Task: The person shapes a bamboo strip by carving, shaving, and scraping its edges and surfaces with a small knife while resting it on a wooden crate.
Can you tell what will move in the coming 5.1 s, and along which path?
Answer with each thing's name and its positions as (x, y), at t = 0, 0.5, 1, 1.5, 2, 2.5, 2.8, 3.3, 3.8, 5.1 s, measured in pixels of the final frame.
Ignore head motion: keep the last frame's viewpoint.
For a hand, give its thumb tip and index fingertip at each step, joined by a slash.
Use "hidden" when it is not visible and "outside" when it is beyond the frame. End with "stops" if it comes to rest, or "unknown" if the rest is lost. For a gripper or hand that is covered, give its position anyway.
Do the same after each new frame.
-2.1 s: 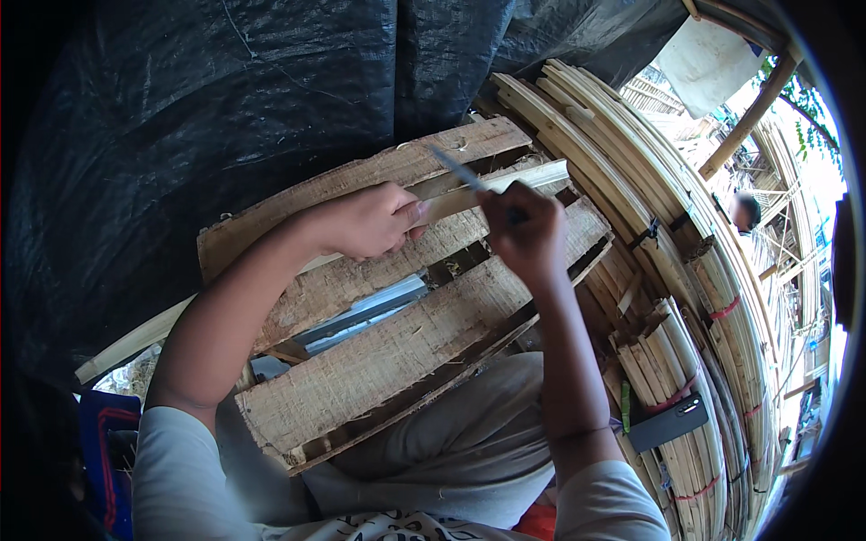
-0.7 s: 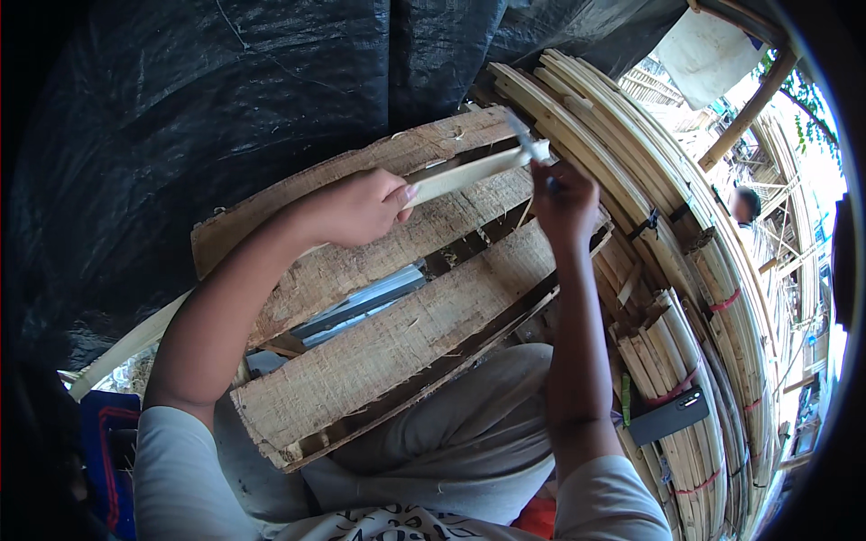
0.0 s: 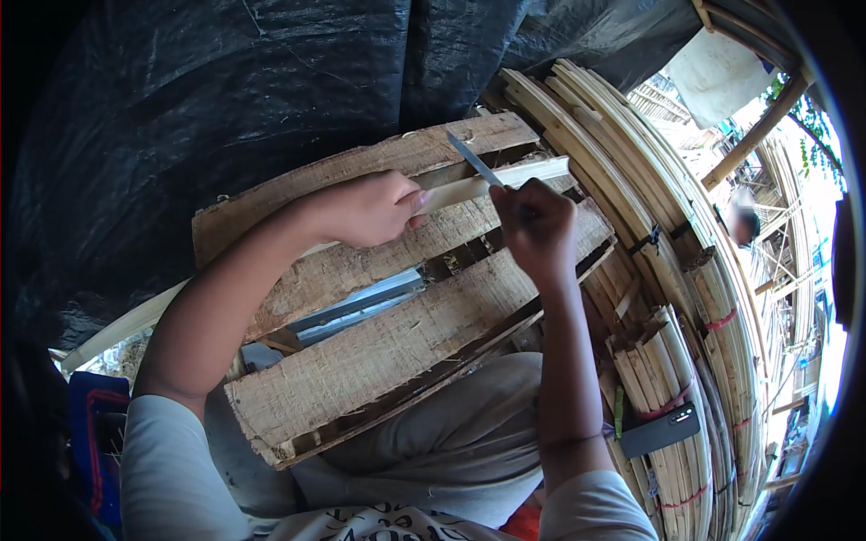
long pale bamboo strip: (322, 245) (327, 244) (324, 240) (312, 226) (298, 230) (331, 296) (357, 271) (376, 261) (378, 246) (380, 293)
small knife with blue handle: (492, 180) (560, 166) (572, 158) (588, 164) (563, 168) (543, 152) (521, 165) (534, 209) (598, 186) (508, 189)
left hand: (435, 190)/(405, 225) (438, 194)/(408, 227) (432, 189)/(409, 225) (431, 162)/(399, 198) (419, 148)/(392, 191) (456, 215)/(433, 240) (453, 230)/(435, 214) (473, 225)/(492, 164) (464, 216)/(475, 188) (479, 208)/(473, 243)
right hand: (512, 185)/(520, 199) (553, 171)/(557, 185) (558, 169)/(564, 185) (580, 168)/(585, 185) (562, 165)/(570, 181) (538, 151)/(513, 185) (513, 169)/(508, 200) (534, 204)/(544, 237) (589, 181)/(592, 181) (552, 175)/(543, 213)

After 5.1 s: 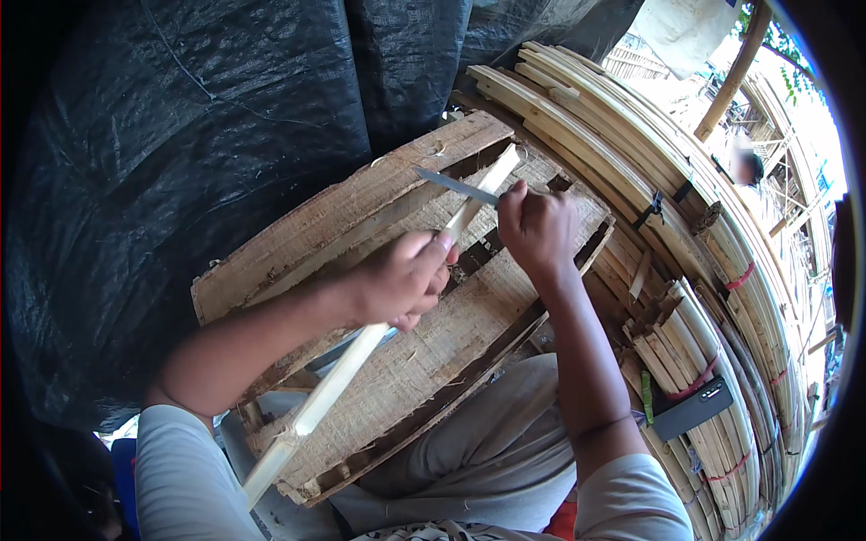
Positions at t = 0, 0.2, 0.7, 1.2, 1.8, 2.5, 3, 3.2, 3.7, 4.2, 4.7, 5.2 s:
small knife with blue handle: (484, 197) (504, 175) (510, 176) (538, 188) (468, 195) (499, 171) (510, 164) (478, 185) (476, 187) (468, 186) (469, 186) (495, 186)
left hand: (452, 229)/(454, 264) (454, 232)/(454, 268) (457, 246)/(457, 278) (460, 236)/(460, 271) (447, 222)/(447, 258) (454, 230)/(458, 269) (458, 231)/(462, 267) (455, 235)/(456, 266) (456, 234)/(459, 256) (452, 230)/(458, 252) (456, 232)/(460, 254) (464, 241)/(467, 268)
right hand: (526, 173)/(526, 213) (538, 166)/(535, 205) (534, 167)/(533, 202) (540, 174)/(541, 207) (484, 199)/(501, 211) (497, 185)/(514, 201) (506, 180)/(522, 196) (486, 197)/(507, 212) (479, 195)/(499, 204) (471, 196)/(487, 197) (471, 194)/(490, 198) (494, 204)/(508, 209)

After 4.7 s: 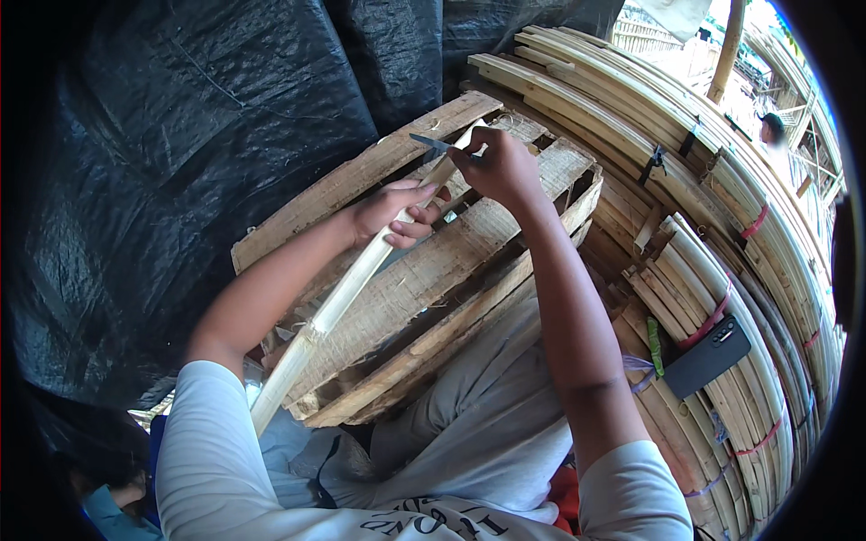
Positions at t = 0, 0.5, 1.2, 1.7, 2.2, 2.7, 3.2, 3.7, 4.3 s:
long pale bamboo strip: (363, 268) (367, 282) (376, 285) (365, 261) (346, 277) (363, 283) (347, 216) (346, 91) (162, 106)
small knife with blue handle: (451, 149) (475, 147) (473, 175) (492, 132) (479, 115) (592, 128) (576, 124) (463, 118) (422, 154)
left hand: (436, 183)/(447, 204) (444, 189)/(453, 216) (448, 198)/(457, 229) (429, 169)/(445, 200) (431, 186)/(419, 210) (288, 347)/(296, 324) (259, 278)/(265, 264) (284, 183)/(287, 153) (177, 23)/outside
right hand: (451, 155)/(471, 157) (473, 162)/(490, 166) (485, 170)/(506, 178) (492, 140)/(510, 152) (460, 122)/(476, 150) (579, 121)/(575, 144) (558, 115)/(554, 138) (447, 135)/(433, 150) (397, 174)/(399, 191)

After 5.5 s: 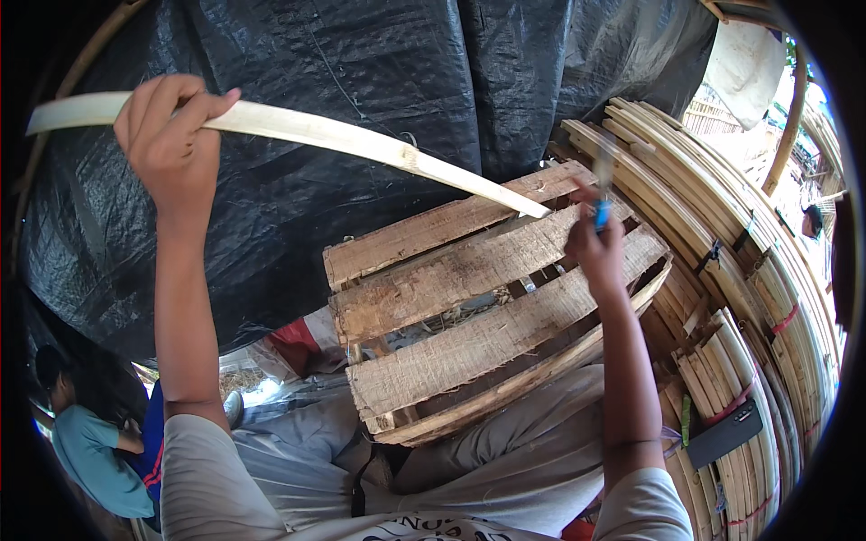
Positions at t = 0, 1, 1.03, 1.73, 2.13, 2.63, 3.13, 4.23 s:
long pale bamboo strip: (318, 131) (450, 19) (451, 19) outside (287, 18) (425, 198) (421, 277) (408, 270)
small knife with blue handle: (602, 196) (508, 130) (512, 130) (610, 175) (603, 180) (655, 196) (535, 236) (521, 231)
left hand: (215, 103)/(224, 95) (475, 76)/(475, 50) (475, 72)/(484, 52) outside (316, 104)/(324, 90) (298, 241)/(308, 230) (304, 303)/(304, 298) (390, 291)/(386, 259)
right hand: (588, 210)/(586, 189) (492, 139)/(503, 147) (492, 140)/(502, 149) (591, 168)/(585, 184) (584, 177)/(580, 193) (638, 190)/(631, 194) (525, 247)/(531, 238) (515, 241)/(516, 228)

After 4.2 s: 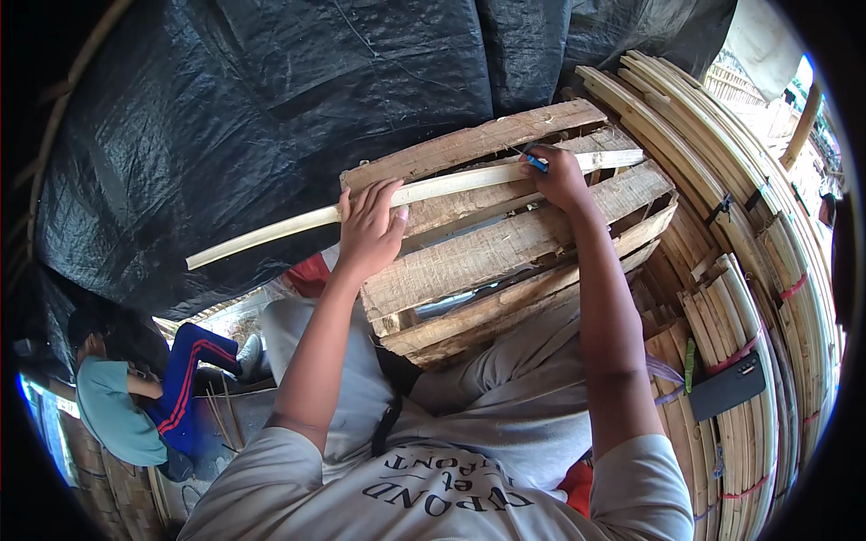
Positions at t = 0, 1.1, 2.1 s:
long pale bamboo strip: (419, 191) (447, 199) (475, 94)
small knife with blue handle: (529, 158) (538, 175) (617, 171)
left hand: (401, 209)/(398, 180) (436, 200)/(436, 192) (453, 112)/(435, 117)
right hand: (523, 168)/(524, 156) (536, 180)/(539, 173) (602, 160)/(602, 160)

